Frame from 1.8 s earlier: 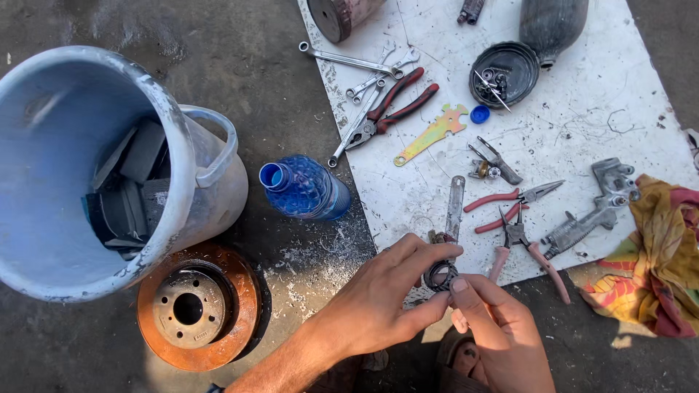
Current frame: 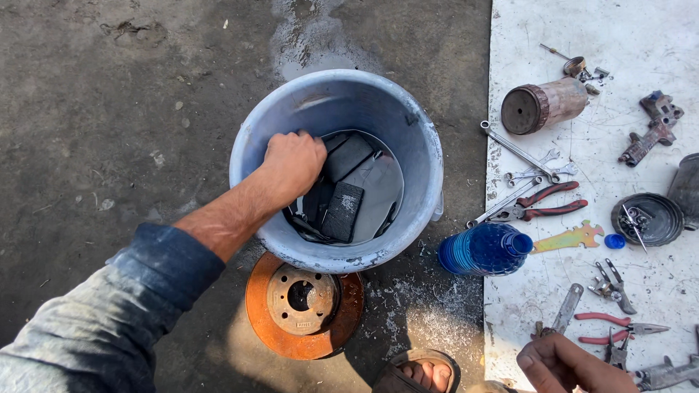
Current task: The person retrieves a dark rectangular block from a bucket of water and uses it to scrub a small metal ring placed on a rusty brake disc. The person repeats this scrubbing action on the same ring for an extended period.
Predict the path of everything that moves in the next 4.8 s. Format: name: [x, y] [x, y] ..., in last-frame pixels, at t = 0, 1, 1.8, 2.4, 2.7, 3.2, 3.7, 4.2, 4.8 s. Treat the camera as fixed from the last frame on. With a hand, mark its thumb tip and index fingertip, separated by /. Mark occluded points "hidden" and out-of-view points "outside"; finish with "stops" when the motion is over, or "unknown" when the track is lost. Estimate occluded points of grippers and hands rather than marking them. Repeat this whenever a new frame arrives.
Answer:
small ribbed metal ring: hidden hidden hidden hidden [284, 168] [318, 184] [299, 191] [297, 189] [292, 189]
dark folded rectangular sandpaper: hidden hidden hidden [360, 184] [365, 159] [362, 158] [351, 170] [344, 176] [348, 180]
dark rolled sandpaper with pale scuffs: hidden [341, 156] [324, 169] [322, 161] [323, 151] [317, 146] stops
left hand: [310, 161]/[313, 152] [315, 161]/[311, 152] [305, 158]/[292, 158] [301, 160]/[291, 158] [304, 158]/[297, 140] [348, 174]/[341, 173] [333, 180]/[333, 164] [326, 175]/[330, 160] [328, 172]/[331, 176]

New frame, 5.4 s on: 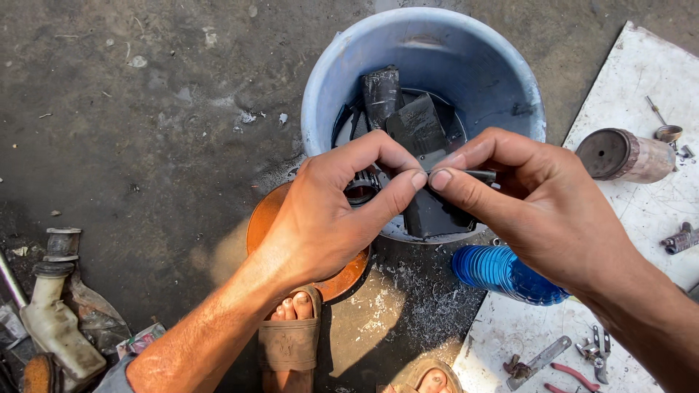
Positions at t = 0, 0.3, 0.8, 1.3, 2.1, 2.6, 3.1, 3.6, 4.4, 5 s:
small ribbed metal ring: [360, 191] [358, 203] [304, 274] outside [316, 267] stops
dark folded rectangular sandpaper: [442, 202] [458, 191] [398, 314] [365, 282] [340, 265] [341, 264] [336, 261] [337, 272] [337, 261] [355, 261]
left hand: [418, 175]/[413, 186] [378, 208]/[395, 175] [316, 283]/[335, 257] outside [321, 274]/[319, 261] [316, 273]/[318, 267] [315, 267]/[316, 269] [315, 266]/[316, 267] [314, 265]/[315, 267] [312, 267]/[314, 274]
right hand: [440, 177]/[437, 178] [452, 170]/[456, 170] [375, 307]/[377, 298] [355, 290]/[356, 286] [332, 267]/[337, 265] [332, 261]/[336, 267] [326, 262]/[332, 266] [328, 264]/[331, 266] [330, 258]/[331, 263] [339, 265]/[344, 257]

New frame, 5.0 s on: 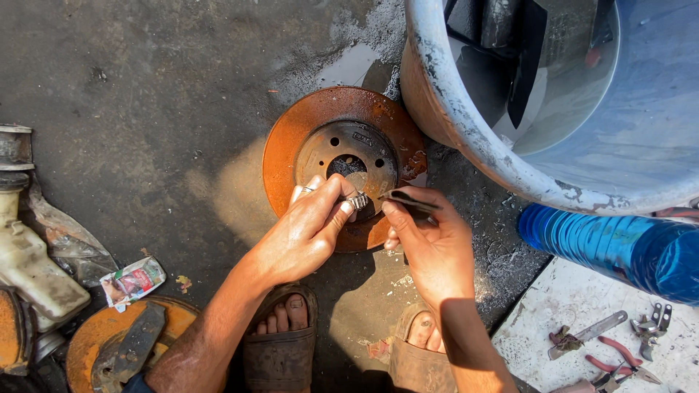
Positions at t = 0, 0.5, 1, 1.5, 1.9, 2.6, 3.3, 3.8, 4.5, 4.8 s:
dark folded rectangular sandpaper: [408, 202] [391, 212] [382, 214] [381, 213] [379, 212] [384, 217] [382, 223] [381, 227] [383, 220] [383, 221]
right hand: [387, 205]/[393, 195] [400, 232]/[392, 188] [370, 208]/[388, 185] [366, 206]/[387, 181] [366, 202]/[384, 182] [366, 202]/[371, 197] [368, 210]/[370, 203] stops

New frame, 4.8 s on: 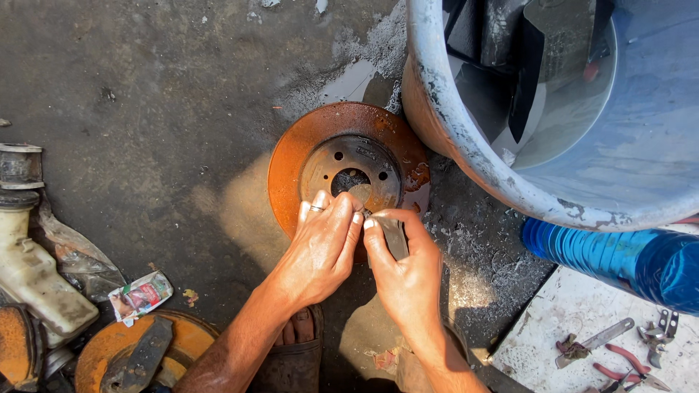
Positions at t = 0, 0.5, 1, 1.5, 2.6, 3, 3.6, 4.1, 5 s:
small ribbed metal ring: [365, 213] [365, 219] [363, 218] [360, 215] [361, 214] [360, 214] [364, 216] [363, 217] [360, 229]
dark folded rectangular sandpaper: [389, 235] [410, 233] [387, 237] [386, 229] [388, 228] [387, 230] [415, 229] [386, 219] [383, 217]
right hand: [372, 224]/[373, 215] [398, 225]/[402, 213] [373, 230]/[383, 224] [372, 225]/[376, 225] [373, 225]/[372, 222] [373, 222]/[370, 229] [402, 216]/[402, 221] [377, 216]/[390, 211] [371, 231]/[374, 227]

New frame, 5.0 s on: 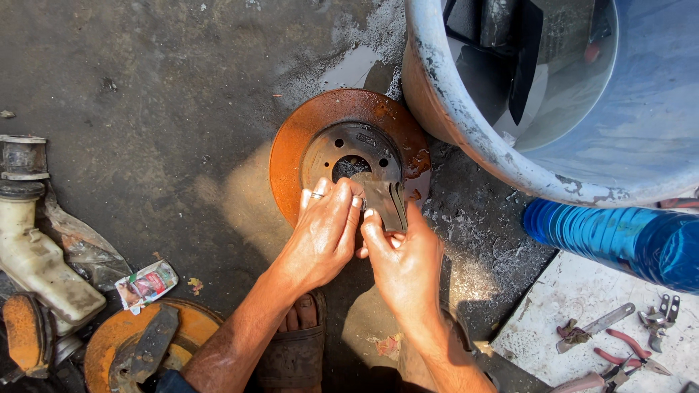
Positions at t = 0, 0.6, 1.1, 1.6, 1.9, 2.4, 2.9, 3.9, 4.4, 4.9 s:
small ribbed metal ring: [361, 215] [359, 224] [345, 228] [365, 205] [365, 211] [366, 207] [366, 211] [363, 205] [374, 206] [370, 208]
dark folded rectangular sandpaper: [383, 204] [410, 219] [405, 218] [414, 207] [399, 202] [390, 207] [388, 200] [388, 202] [422, 214] [401, 209]
left hand: [358, 206]/[359, 211] [386, 231]/[380, 233] [381, 222]/[376, 237] [366, 219]/[366, 200] [368, 219]/[366, 209] [373, 218]/[370, 209] [374, 217]/[373, 211] stops
right hand: [372, 218]/[374, 214] [394, 242]/[387, 231] [391, 242]/[387, 243] [396, 221]/[396, 208] [390, 215]/[390, 208] [386, 216]/[392, 215] [386, 210]/[390, 212] [387, 212]/[392, 219] [410, 218]/[413, 218] [388, 207]/[398, 205]

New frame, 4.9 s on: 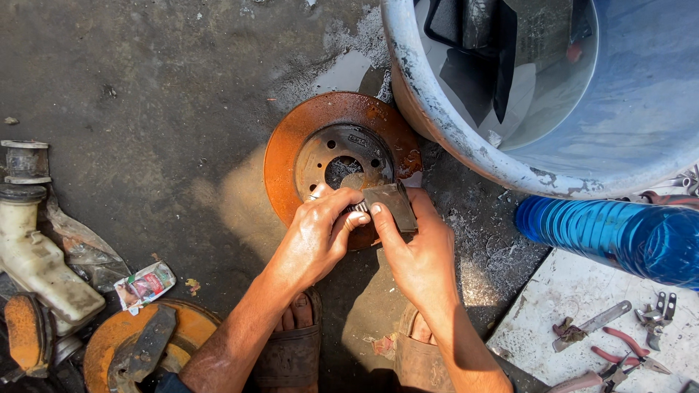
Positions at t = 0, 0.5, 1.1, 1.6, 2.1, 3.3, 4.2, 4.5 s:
dark folded rectangular sandpaper: [390, 207] [388, 216] [390, 218] [383, 222] [371, 217] [404, 214] [382, 222] [398, 223]
right hand: [377, 206]/[388, 204] [374, 209]/[378, 199] [377, 216]/[379, 206] [378, 221]/[378, 206] [379, 228]/[372, 209] [388, 212]/[395, 203] [377, 222]/[370, 209] [388, 214]/[384, 203]

